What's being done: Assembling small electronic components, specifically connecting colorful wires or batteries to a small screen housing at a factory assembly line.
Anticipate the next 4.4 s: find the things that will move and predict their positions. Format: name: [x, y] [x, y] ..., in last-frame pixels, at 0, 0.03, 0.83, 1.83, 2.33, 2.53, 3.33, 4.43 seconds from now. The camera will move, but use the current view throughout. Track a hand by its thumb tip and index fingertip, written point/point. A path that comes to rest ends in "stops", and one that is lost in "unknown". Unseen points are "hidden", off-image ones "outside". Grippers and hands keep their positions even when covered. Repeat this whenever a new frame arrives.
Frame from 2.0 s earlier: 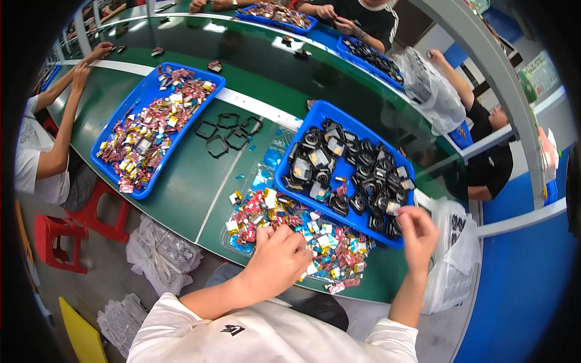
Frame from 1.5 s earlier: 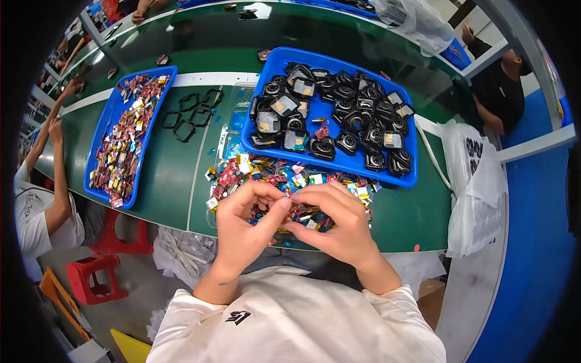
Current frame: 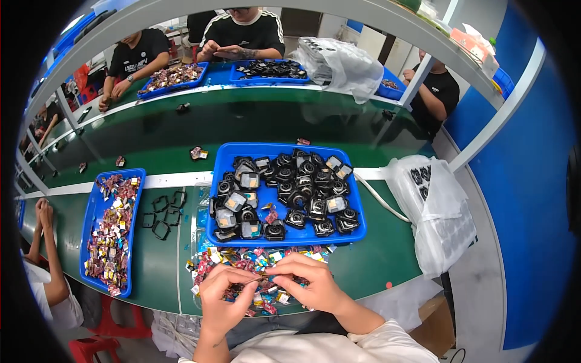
red circuit board with battery: [261, 278] [262, 278] [276, 292] [238, 288] [237, 293] [234, 297] [251, 289] [274, 277]
black watch screen housing: [275, 231] [275, 231] [275, 231] [275, 231] [293, 235] [297, 252] [274, 276] [284, 271]
left hand: [255, 284]/[250, 280] [255, 284]/[252, 279] [276, 296]/[275, 292] [251, 284]/[250, 281] [250, 289]/[249, 289] [252, 288]/[253, 290] [266, 278]/[268, 276] [271, 285]/[269, 283]
right hand: [275, 282]/[269, 271] [276, 282]/[270, 272] [285, 291]/[284, 293] [314, 256]/[304, 245] [298, 243]/[299, 230] [293, 255]/[290, 235] [274, 279]/[266, 263] [287, 268]/[284, 256]

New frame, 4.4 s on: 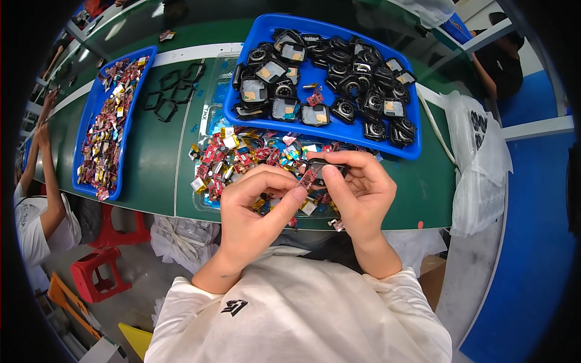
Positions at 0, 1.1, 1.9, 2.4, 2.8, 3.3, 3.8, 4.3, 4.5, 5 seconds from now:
red circuit board with battery: [309, 179] [413, 91] [424, 16] stops
black watch screen housing: [323, 172] [416, 84] [411, 32] stops
red circuit board with battery: hidden hidden hidden hidden hidden hidden [301, 170] [294, 176] [292, 183] [285, 181]
left hand: [300, 190]/[298, 186] [304, 199]/[286, 191] unknown
right hand: [327, 170]/[328, 152] [424, 83]/[422, 76] unknown

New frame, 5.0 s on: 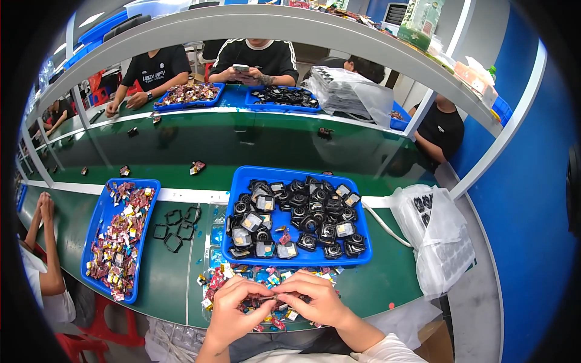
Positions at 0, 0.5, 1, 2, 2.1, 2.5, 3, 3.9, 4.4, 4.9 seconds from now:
red circuit board with battery: [271, 297] [272, 292] [281, 302] [308, 283] [312, 285] [300, 272] [194, 278] [210, 288] [215, 287] [218, 278]
black watch screen housing: hidden hidden hidden hidden hidden hidden hidden [269, 198] [247, 237] [239, 258]
left hand: [273, 302]/[266, 295] [273, 296]/[269, 291] [277, 303]/[275, 297] [300, 289]/[297, 287] [303, 292]/[300, 290] [294, 279]/[296, 273] [173, 271]/[182, 268] [207, 288]/[208, 285] [232, 283]/[233, 281] [230, 266]/[230, 265]
right hand: [282, 296]/[276, 287] [285, 290]/[281, 281] [290, 303]/[288, 298] [315, 278]/[317, 271] [314, 278]/[316, 271] [295, 289]/[292, 268] [294, 287]/[291, 283] [271, 199]/[274, 190] [250, 245]/[238, 231] [242, 266]/[228, 253]

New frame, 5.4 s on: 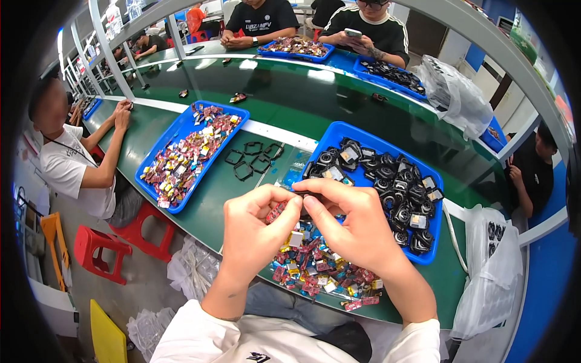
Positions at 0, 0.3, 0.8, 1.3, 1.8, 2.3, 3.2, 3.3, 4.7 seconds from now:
red circuit board with battery: [276, 213] [284, 211] [314, 202] [302, 195] [287, 210] [303, 225] [444, 173] [441, 173] hidden
black watch screen housing: [307, 195] [308, 194] [316, 192] [306, 190] [292, 203] [306, 221] [444, 175] [442, 175] hidden
left hand: [297, 199]/[297, 198] [296, 203]/[289, 192] [311, 214]/[310, 208] [298, 207]/[298, 203] [291, 216]/[274, 205] [264, 216]/[266, 219] [218, 213]/[229, 220] [219, 212]/[228, 216] [263, 302]/[270, 288]
right hand: [310, 202]/[301, 188] [313, 194]/[307, 182] [325, 191]/[323, 180] [314, 202]/[308, 187] [303, 209]/[294, 199] [314, 217]/[312, 205] [446, 168]/[447, 168] [448, 165]/[448, 167] [322, 237]/[326, 232]

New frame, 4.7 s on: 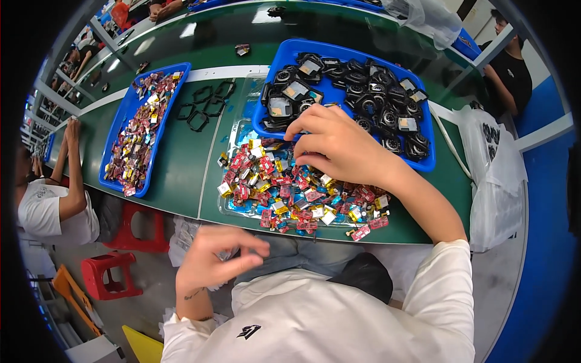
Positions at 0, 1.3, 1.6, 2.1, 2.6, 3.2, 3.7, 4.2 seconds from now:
red circuit board with battery: hidden [299, 178] [304, 191] [277, 206] [262, 201] [277, 201] [268, 197] [275, 172]
black watch screen housing: [306, 126] [306, 126] [306, 126] [306, 126] [306, 126] [309, 125] [325, 112] [301, 137]
left hand: [260, 258]/[263, 240] [294, 183]/[292, 172] [292, 191]/[287, 187] [304, 210]/[304, 201] [285, 203]/[285, 200] [296, 197]/[295, 195] [289, 190]/[289, 188] [297, 157]/[298, 154]
right hand: [304, 164]/[307, 157] [310, 182]/[309, 166] [314, 202]/[327, 183] [309, 194]/[320, 197] [367, 169]/[366, 161] [322, 130]/[331, 122] [337, 104]/[337, 98] [318, 137]/[300, 117]

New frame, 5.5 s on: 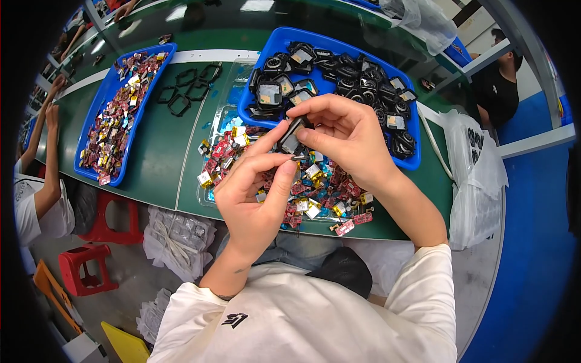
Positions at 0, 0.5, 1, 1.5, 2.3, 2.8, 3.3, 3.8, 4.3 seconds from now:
red circuit board with battery: [272, 171] [257, 168] [266, 154] [270, 154] [292, 156] [283, 153] [357, 81] [404, 81] [433, 83]
black watch screen housing: [293, 136] [285, 136] [283, 139] [287, 136] [302, 144] [294, 149] [367, 95] [454, 107] [433, 85]
left hand: [290, 162]/[288, 156] [274, 155]/[274, 148] [273, 146]/[274, 143] [283, 148]/[279, 140] [283, 165]/[281, 159] [271, 167]/[263, 155] [184, 155]/[190, 144] [179, 140]/[183, 129] [192, 147]/[190, 138]
right hand: [303, 133]/[292, 112] [309, 142]/[283, 110] [291, 153]/[281, 125] [296, 143]/[289, 127] [301, 150]/[301, 136] [294, 158]/[290, 143] [380, 106]/[369, 88] [452, 106]/[453, 105] [404, 125]/[402, 116]

